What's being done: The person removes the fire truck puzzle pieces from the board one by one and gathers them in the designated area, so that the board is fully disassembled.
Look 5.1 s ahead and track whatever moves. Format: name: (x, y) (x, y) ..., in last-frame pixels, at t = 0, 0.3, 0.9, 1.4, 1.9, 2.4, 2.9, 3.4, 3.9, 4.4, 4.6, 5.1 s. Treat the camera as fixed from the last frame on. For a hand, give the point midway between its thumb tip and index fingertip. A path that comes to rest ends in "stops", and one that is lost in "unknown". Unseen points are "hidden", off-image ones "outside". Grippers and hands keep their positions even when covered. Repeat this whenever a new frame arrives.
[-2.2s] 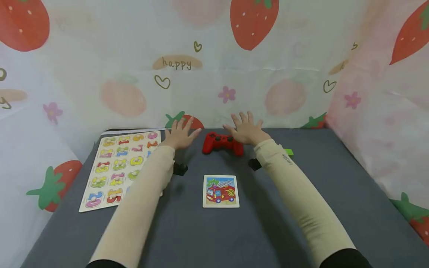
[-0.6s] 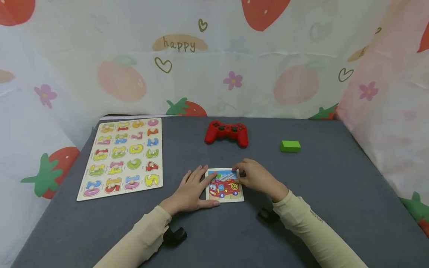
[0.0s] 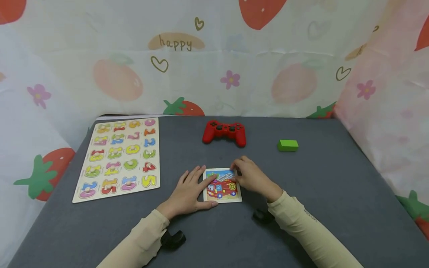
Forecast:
blue puzzle piece with white ladder: (231, 175) (231, 175) (229, 174) (231, 171) (275, 170) (296, 176) stops
right hand: (227, 173) (227, 173) (227, 169) (230, 164) (269, 163) (289, 168) (258, 171) (231, 180) (231, 180) (230, 180) (230, 179) (229, 176)

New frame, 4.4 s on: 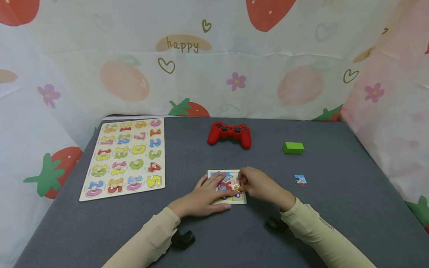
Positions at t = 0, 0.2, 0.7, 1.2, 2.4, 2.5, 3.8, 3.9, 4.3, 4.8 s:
red puzzle piece with yellow hose: (235, 187) (236, 186) (235, 186) (235, 186) (306, 192) (307, 192) hidden hidden (309, 196) (309, 196)
right hand: (235, 181) (235, 181) (234, 178) (234, 177) (300, 184) (301, 184) (274, 186) (264, 188) (237, 191) (236, 191)

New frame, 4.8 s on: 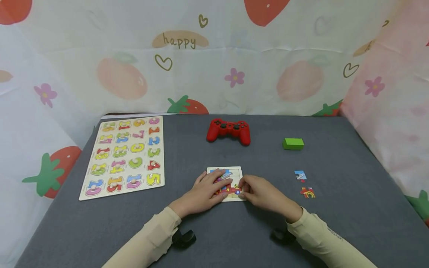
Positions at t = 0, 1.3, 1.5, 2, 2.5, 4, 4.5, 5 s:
corner puzzle piece with rear wheel: (237, 193) (249, 188) (269, 192) (316, 207) (318, 213) stops
right hand: (235, 188) (248, 182) (266, 185) (308, 198) (309, 203) (226, 173) (226, 172) (225, 167)

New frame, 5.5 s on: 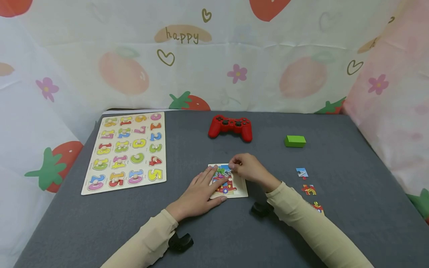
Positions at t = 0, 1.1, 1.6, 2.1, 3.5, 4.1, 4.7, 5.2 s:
blue and green sky puzzle piece: (225, 169) (283, 171) stops
red puzzle piece with blue window: (228, 182) (228, 182) (228, 182) (228, 182) (228, 182) (227, 181) (227, 180) (268, 171)
right hand: (226, 165) (280, 166) (279, 170) (269, 168) (226, 176) (226, 171) (227, 168) (262, 161)

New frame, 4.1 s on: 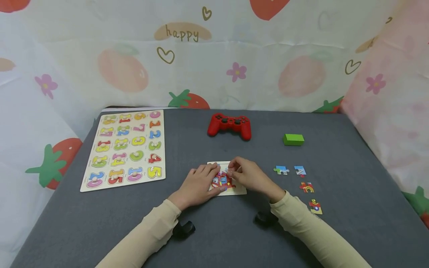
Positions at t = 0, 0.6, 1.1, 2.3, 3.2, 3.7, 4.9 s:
red puzzle piece with blue window: (226, 179) (226, 177) (267, 169) (285, 185) stops
right hand: (225, 169) (226, 166) (261, 160) (277, 180) (266, 164) (230, 176) (226, 180)

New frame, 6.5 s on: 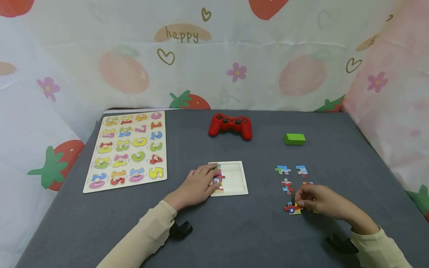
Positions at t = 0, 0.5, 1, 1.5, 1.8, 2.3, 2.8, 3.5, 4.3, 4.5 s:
left hand: (218, 175) (215, 183) unknown
right hand: (290, 198) (282, 191) (228, 169) (217, 170) (217, 169) (217, 169) (217, 168) (216, 167) (217, 162) (221, 160)

